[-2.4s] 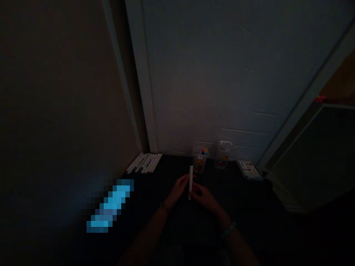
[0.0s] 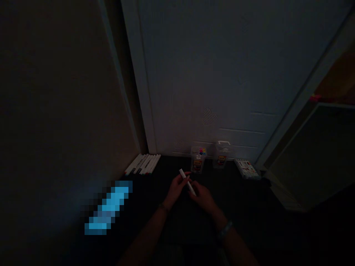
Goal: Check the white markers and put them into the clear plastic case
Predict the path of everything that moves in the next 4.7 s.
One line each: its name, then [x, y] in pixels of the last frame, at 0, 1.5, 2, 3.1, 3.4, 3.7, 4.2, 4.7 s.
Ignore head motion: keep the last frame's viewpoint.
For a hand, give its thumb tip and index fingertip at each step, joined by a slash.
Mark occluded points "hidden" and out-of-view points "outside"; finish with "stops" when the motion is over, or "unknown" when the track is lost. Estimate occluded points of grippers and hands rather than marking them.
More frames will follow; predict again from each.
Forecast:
white marker: [187, 182] [201, 146] [199, 151] hidden hidden hidden hidden hidden
white marker: [155, 164] [155, 164] [155, 164] [155, 164] [159, 162] [165, 167] [177, 170] [189, 181]
left hand: [189, 177]/[190, 172] [176, 171]/[182, 174] [176, 171]/[182, 175] [162, 173]/[158, 166] [162, 171]/[163, 166] [170, 175]/[169, 170] [167, 171]/[168, 169] [180, 178]/[184, 175]
right hand: [190, 194]/[190, 188] [205, 139]/[205, 138] [197, 148]/[199, 148] [204, 178]/[199, 182] [203, 179]/[198, 181] [202, 180]/[197, 183] [201, 180]/[196, 182] [203, 178]/[198, 179]

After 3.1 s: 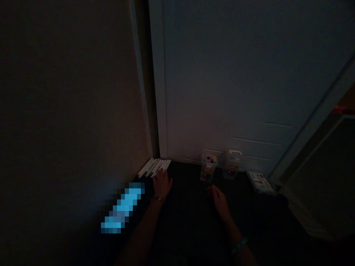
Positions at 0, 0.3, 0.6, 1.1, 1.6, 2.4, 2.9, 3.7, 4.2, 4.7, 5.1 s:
white marker: [168, 166] [170, 167] [176, 172] [187, 176] [200, 189] [202, 185] stops
left hand: [172, 178]/[168, 171] [172, 177]/[173, 172] [180, 181]/[179, 175] [177, 177]/[178, 174] [190, 185]/[193, 182] [190, 183]/[191, 183] [189, 182]/[190, 185] [189, 182]/[191, 180] [191, 184]/[192, 180] [192, 184]/[193, 183] [193, 185]/[194, 184]
right hand: [214, 188]/[208, 190] [213, 188]/[207, 190] [212, 189]/[207, 192] [211, 189]/[206, 190] [213, 187]/[208, 188] [217, 186]/[213, 185] [218, 187]/[214, 185] [218, 186]/[215, 183] [215, 188]/[214, 184] [217, 188]/[216, 181] [215, 188]/[217, 181]

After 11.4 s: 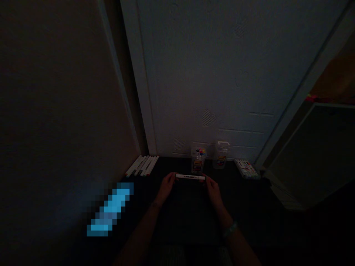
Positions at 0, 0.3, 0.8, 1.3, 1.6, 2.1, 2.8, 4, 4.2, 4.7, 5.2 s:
left hand: [175, 174]/[179, 175] [175, 174]/[178, 174] [176, 175]/[179, 175] [178, 176]/[181, 174] [178, 176]/[181, 173] [178, 176]/[181, 174] [178, 176]/[181, 175] [180, 177]/[182, 176] stops

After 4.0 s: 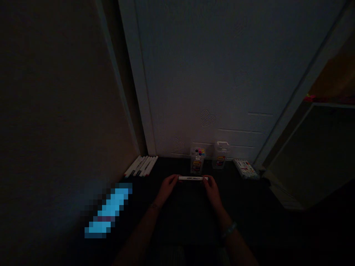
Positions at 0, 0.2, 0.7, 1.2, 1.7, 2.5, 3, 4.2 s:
left hand: [179, 177]/[182, 176] [181, 178]/[183, 176] [181, 178]/[182, 178] [181, 178]/[182, 178] [181, 178]/[182, 178] [181, 178]/[182, 178] [181, 178]/[182, 181] [182, 178]/[181, 184]

